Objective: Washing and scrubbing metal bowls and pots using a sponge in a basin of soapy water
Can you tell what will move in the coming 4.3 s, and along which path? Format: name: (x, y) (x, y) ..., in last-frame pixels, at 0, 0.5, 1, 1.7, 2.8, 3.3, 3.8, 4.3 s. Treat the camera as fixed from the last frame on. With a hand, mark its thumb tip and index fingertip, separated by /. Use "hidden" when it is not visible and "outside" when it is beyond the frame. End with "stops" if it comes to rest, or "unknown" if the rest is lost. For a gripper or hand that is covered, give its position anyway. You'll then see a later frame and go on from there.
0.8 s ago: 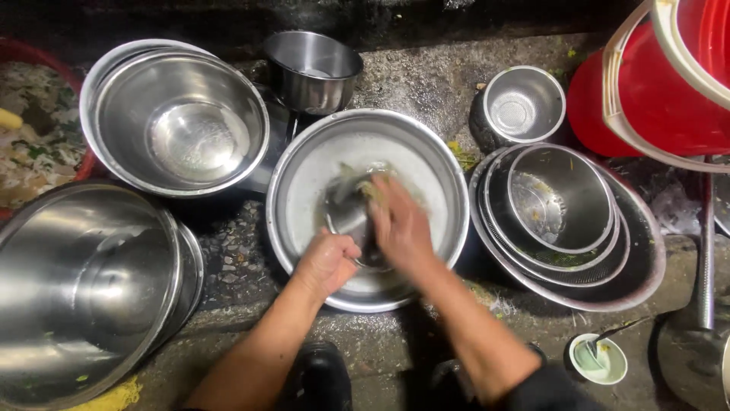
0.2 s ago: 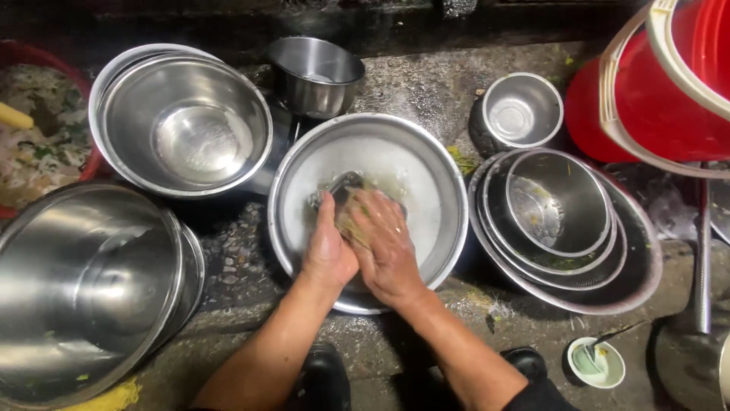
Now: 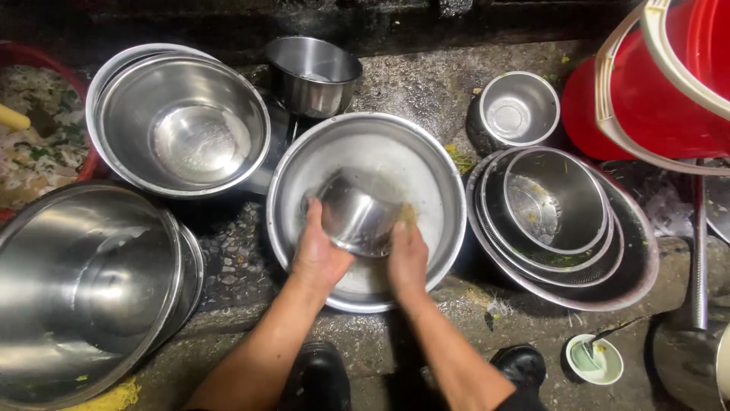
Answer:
small steel pot: (359, 212) (370, 240) (378, 235) (367, 202) (373, 205) (368, 198) (377, 222) (380, 229)
yellow-green scouring sponge: (406, 215) (370, 190) (396, 173) (421, 224) (348, 247) (371, 216) (391, 190) (387, 196)
left hand: (309, 191)/(344, 189) (343, 199)/(334, 213) (368, 195)/(359, 212) (322, 166)/(331, 177) (354, 186)/(345, 171) (345, 183)/(334, 166) (347, 215)/(341, 187) (350, 211)/(341, 197)
right hand: (396, 221)/(400, 208) (355, 201)/(362, 200) (391, 178)/(394, 187) (433, 188)/(417, 187) (337, 213)/(334, 227) (341, 236)/(354, 243) (388, 228)/(390, 225) (369, 213)/(363, 203)

